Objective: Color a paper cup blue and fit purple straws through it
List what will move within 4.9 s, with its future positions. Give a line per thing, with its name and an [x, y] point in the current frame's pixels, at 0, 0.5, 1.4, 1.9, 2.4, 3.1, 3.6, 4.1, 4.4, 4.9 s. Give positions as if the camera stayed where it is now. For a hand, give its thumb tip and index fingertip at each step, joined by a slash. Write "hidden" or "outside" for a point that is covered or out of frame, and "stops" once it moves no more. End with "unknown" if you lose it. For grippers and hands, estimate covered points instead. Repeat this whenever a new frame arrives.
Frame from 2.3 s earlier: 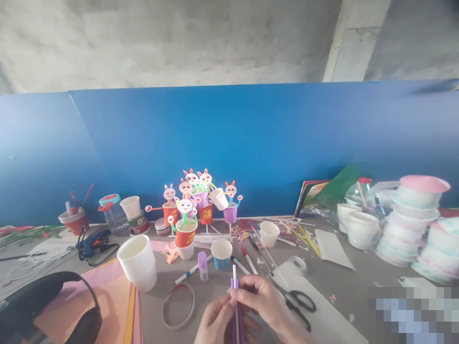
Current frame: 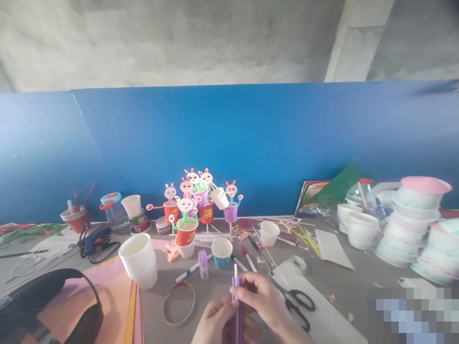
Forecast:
left hand: [239, 296]/[249, 311] [236, 292]/[244, 303] [240, 294]/[250, 308] [237, 293]/[248, 307] [232, 289]/[246, 307] [242, 299]/[250, 306] [236, 293]/[243, 301] [237, 290]/[245, 299] [240, 291]/[251, 303] [240, 291]/[249, 304]

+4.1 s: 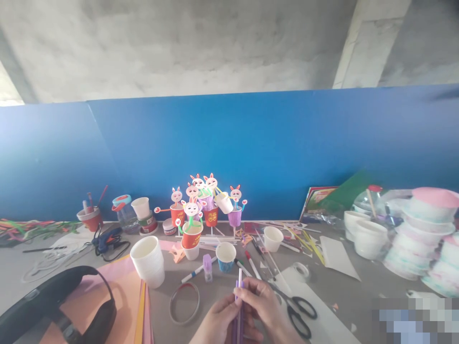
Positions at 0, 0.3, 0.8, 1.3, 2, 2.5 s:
bundle of purple and pale pink straws: [239, 311] [240, 310] [240, 310] [240, 309] [240, 304] [234, 299]
right hand: [234, 286]/[241, 299] [235, 286]/[243, 298] [234, 288]/[244, 299] [236, 286]/[243, 297] [236, 285]/[234, 289] [302, 277]/[295, 277]

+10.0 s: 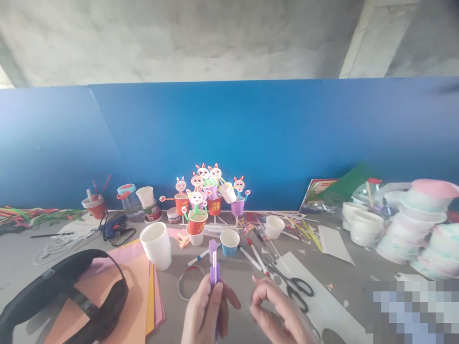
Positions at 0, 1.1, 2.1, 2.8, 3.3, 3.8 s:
bundle of purple and pale pink straws: [216, 290] [221, 291] [226, 297] [225, 293] [224, 290] [224, 288]
left hand: [222, 280]/[233, 302] [231, 287]/[237, 307] [233, 294]/[238, 308] unknown
right hand: [254, 300]/[258, 314] [244, 308]/[249, 320] [247, 308]/[251, 317] [243, 297]/[242, 296] [245, 289]/[250, 310] [240, 313]/[240, 329]

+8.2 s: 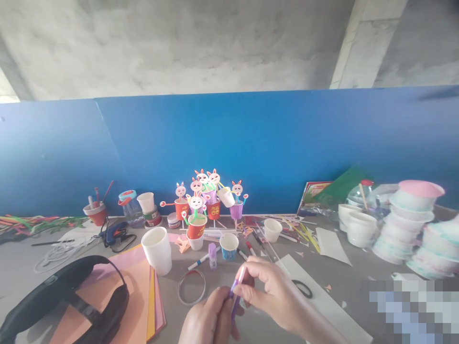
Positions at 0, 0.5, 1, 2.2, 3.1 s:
right hand: [234, 285]/[240, 298] [235, 286]/[242, 298] [236, 290]/[241, 299] [233, 297]/[239, 300] [231, 281]/[238, 295]

